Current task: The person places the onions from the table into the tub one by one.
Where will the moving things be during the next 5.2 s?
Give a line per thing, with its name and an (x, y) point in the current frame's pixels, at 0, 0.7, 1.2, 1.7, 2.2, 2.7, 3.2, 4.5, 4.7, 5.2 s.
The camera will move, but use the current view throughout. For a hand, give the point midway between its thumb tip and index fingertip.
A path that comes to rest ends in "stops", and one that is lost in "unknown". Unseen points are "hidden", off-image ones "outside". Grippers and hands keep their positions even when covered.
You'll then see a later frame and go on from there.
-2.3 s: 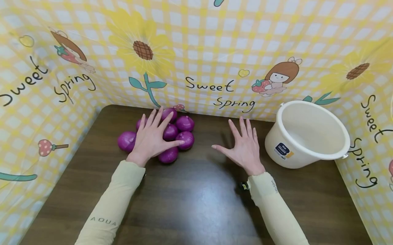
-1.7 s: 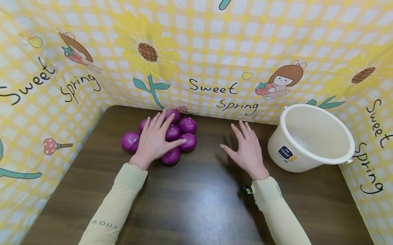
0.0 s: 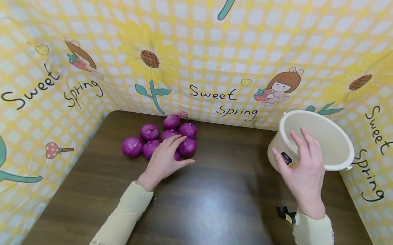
white plastic tub: (311, 144) (311, 144) (311, 144) (308, 144) (295, 142) (274, 141) (258, 141) (218, 159) stops
purple onion: (188, 147) (188, 147) (188, 147) (190, 149) (190, 147) (190, 143) (184, 140) (183, 129) (184, 129) (187, 130)
left hand: (184, 148) (185, 146) (185, 148) (186, 149) (187, 148) (186, 145) (181, 142) (178, 133) (179, 134) (181, 136)
right hand: (275, 141) (302, 150) (301, 157) (301, 159) (288, 161) (272, 164) (258, 165) (228, 191) (231, 191) (237, 183)

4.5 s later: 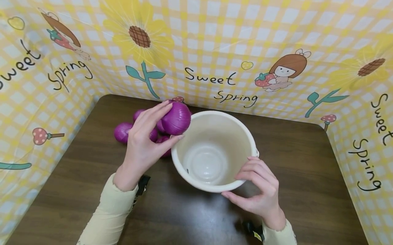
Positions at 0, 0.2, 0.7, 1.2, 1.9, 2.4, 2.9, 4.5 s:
white plastic tub: (214, 152) (214, 153) (213, 153) (217, 160) stops
purple onion: (176, 118) (177, 119) (180, 120) (187, 127) (203, 138) (203, 138) (204, 141) (206, 140)
left hand: (171, 122) (172, 123) (175, 126) (181, 130) (197, 142) (197, 143) stops
right hand: (223, 184) (226, 185) (233, 176) (233, 181) (237, 179) stops

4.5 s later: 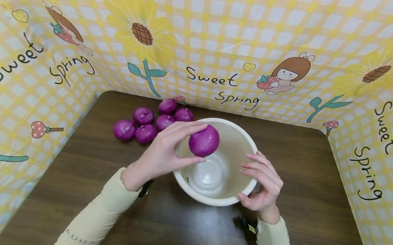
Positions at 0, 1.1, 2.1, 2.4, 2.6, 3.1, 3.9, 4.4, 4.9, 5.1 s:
purple onion: (204, 141) (211, 146) (222, 176) stops
left hand: (199, 144) (207, 149) (204, 142) (198, 134) (193, 131) (179, 122) (171, 117) (171, 111) (173, 107) (175, 105)

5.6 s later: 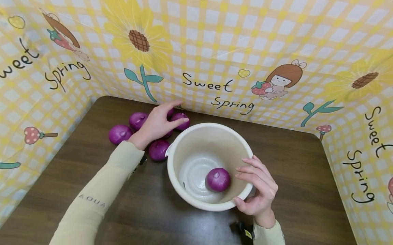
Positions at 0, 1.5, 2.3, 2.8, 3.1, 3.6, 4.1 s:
purple onion: (181, 122) (181, 121) (183, 118) (185, 109) (187, 105) (190, 106) (192, 110)
left hand: (179, 111) (178, 120) (181, 116) (181, 110) (183, 107) (185, 111) (186, 118)

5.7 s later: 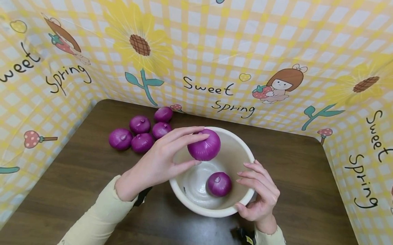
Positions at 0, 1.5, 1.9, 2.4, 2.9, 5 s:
purple onion: (204, 145) (207, 159) (206, 158) (202, 158) (208, 163) (208, 163)
left hand: (196, 150) (200, 163) (199, 163) (197, 159) (186, 149) (155, 141)

